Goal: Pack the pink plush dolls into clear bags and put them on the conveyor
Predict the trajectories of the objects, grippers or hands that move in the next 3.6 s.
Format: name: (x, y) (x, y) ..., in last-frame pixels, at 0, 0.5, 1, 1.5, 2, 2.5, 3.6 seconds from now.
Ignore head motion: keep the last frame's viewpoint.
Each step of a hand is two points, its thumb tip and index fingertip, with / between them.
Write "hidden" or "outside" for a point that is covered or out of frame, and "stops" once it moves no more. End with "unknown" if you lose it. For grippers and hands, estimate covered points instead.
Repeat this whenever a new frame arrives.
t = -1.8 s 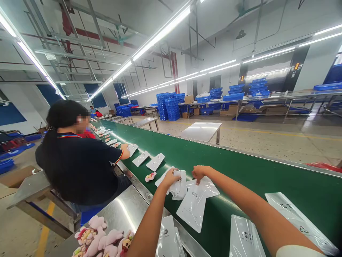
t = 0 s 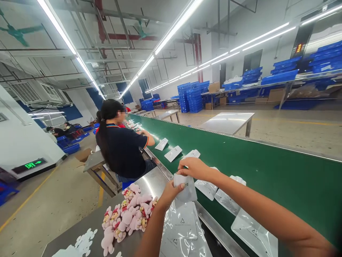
white plastic bag: (185, 188) (197, 166) (201, 173) stops
white plastic bag: hidden hidden (183, 221) (173, 223) (148, 249) (161, 232) (179, 202)
pink plush doll: hidden hidden hidden (144, 212) (155, 206) (159, 200) hidden
left hand: (185, 184)/(185, 181) (171, 184)/(170, 179) (178, 198)/(176, 197) (168, 218)/(172, 205) (148, 242)/(154, 236) (165, 238)/(164, 233) (182, 203)/(181, 193)
right hand: (179, 172)/(182, 174) (196, 160)/(201, 163) (184, 191)/(181, 183) (165, 206)/(170, 207) (148, 203)/(156, 204) (157, 191)/(154, 191) unknown

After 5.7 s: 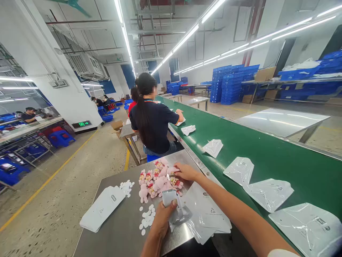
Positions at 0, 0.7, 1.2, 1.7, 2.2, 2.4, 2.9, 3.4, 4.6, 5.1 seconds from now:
white plastic bag: (175, 206) (200, 210) (223, 194) (242, 168) (246, 173) (246, 173) (246, 173) (246, 173) hidden hidden
pink plush doll: (173, 172) (198, 187) hidden hidden hidden hidden hidden hidden hidden hidden
white plastic bag: hidden hidden hidden (207, 200) (194, 202) (177, 215) (182, 206) (203, 182) (315, 222) (315, 222)
pink plush doll: hidden hidden hidden (175, 183) (175, 183) (175, 183) (185, 173) hidden hidden hidden
left hand: (176, 200)/(179, 200) (204, 206)/(200, 198) (215, 188)/(211, 174) (204, 185)/(203, 184) (193, 196)/(190, 180) (173, 202)/(174, 197) (188, 206)/(185, 202) (210, 188)/(210, 182) unknown
right hand: (176, 174)/(174, 169) (200, 191)/(201, 187) (218, 175)/(222, 182) (237, 165)/(236, 160) (195, 186)/(195, 186) (179, 177)/(180, 180) (184, 180)/(181, 171) (203, 188)/(203, 187) (231, 190)/(225, 188) outside/(224, 253)

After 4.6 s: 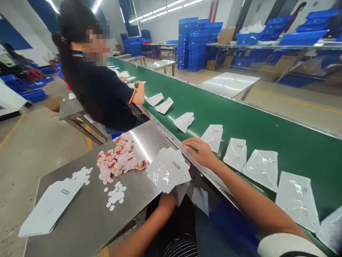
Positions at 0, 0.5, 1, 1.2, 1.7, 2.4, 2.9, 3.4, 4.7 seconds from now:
white plastic bag: hidden (191, 192) (170, 200) (167, 220) (164, 214) (164, 209) (166, 204) (165, 200) (199, 233)
right hand: (187, 145)/(182, 145) (187, 191)/(186, 188) (175, 184)/(176, 182) (169, 206)/(170, 199) (170, 207)/(168, 211) (171, 209)/(166, 208) (174, 206)/(169, 204) (174, 204)/(169, 209) (201, 237)/(194, 222)

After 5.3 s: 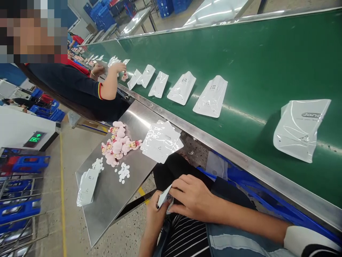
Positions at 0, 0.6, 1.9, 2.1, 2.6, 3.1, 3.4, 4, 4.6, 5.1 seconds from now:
white plastic bag: (165, 196) (165, 199) (150, 201) (131, 207) (113, 176) (128, 156) (127, 156) (117, 144) (162, 106) (173, 86)
pink plush doll: (131, 146) (131, 146) (131, 146) (131, 146) (130, 135) (135, 145) (141, 139) (143, 134) hidden hidden
left hand: (167, 197)/(167, 200) (169, 215)/(170, 189) (166, 216)/(165, 186) (152, 198)/(160, 192) (128, 171)/(135, 169) (146, 156)/(146, 151) (147, 158)/(148, 152) (150, 147)/(151, 136) (143, 123)/(141, 114) (150, 127)/(151, 128)
right hand: (171, 207)/(174, 196) (173, 211)/(176, 210) (157, 200)/(160, 202) (135, 195)/(135, 191) (126, 144)/(129, 134) (132, 143)/(122, 144) (137, 141)/(129, 137) (139, 139)/(136, 137) (173, 82)/(187, 92) (179, 96)/(179, 93)

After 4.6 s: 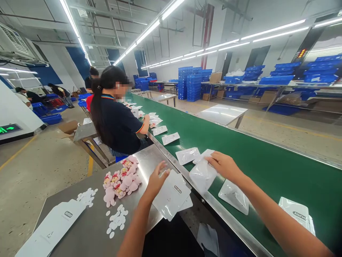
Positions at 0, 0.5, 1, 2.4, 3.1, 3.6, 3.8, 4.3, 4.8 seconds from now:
white plastic bag: (203, 173) (215, 165) (215, 165) hidden hidden hidden hidden hidden hidden
white plastic bag: (174, 194) (172, 190) (152, 194) (179, 179) (188, 161) (171, 171) stops
white plastic bag: hidden hidden hidden hidden (164, 180) (133, 186) (124, 181) (110, 214) (146, 204)
pink plush doll: hidden hidden hidden hidden hidden hidden hidden (134, 188) (148, 189)
left hand: (171, 173)/(167, 164) (166, 176)/(166, 176) (155, 185)/(157, 178) (169, 180)/(169, 166) (161, 173)/(160, 169) (145, 178)/(144, 171) (123, 181)/(126, 177) (109, 209)/(112, 204) (153, 206)/(151, 203)
right hand: (206, 157)/(212, 166) (201, 163)/(200, 159) (152, 179)/(154, 179) (190, 167)/(188, 174) (190, 158)/(188, 154) (142, 172)/(142, 175) (139, 168)/(137, 168) (137, 192)/(136, 183) (142, 189)/(150, 187)

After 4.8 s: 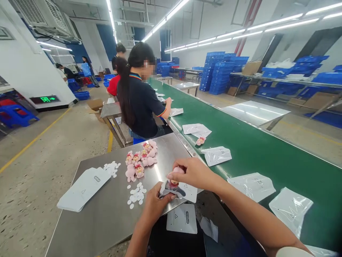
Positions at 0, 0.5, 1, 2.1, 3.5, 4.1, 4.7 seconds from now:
white plastic bag: (172, 191) (190, 181) (263, 178) (299, 190) stops
white plastic bag: hidden hidden (188, 183) (211, 147) (212, 180) (213, 180) (222, 182)
pink plush doll: (200, 141) (200, 141) (200, 141) (200, 141) (258, 176) (280, 172) (273, 184)
left hand: (174, 193)/(171, 189) (189, 188)/(189, 180) (205, 158)/(205, 152) (222, 156)/(212, 144) (219, 182)/(216, 179) (222, 183)/(221, 177) (239, 194)/(238, 184)
right hand: (170, 176)/(176, 175) (184, 185)/(186, 180) (256, 160)/(266, 170) (219, 144)/(211, 152) (246, 170)/(247, 174) (266, 163)/(262, 169) (256, 182)/(251, 185)

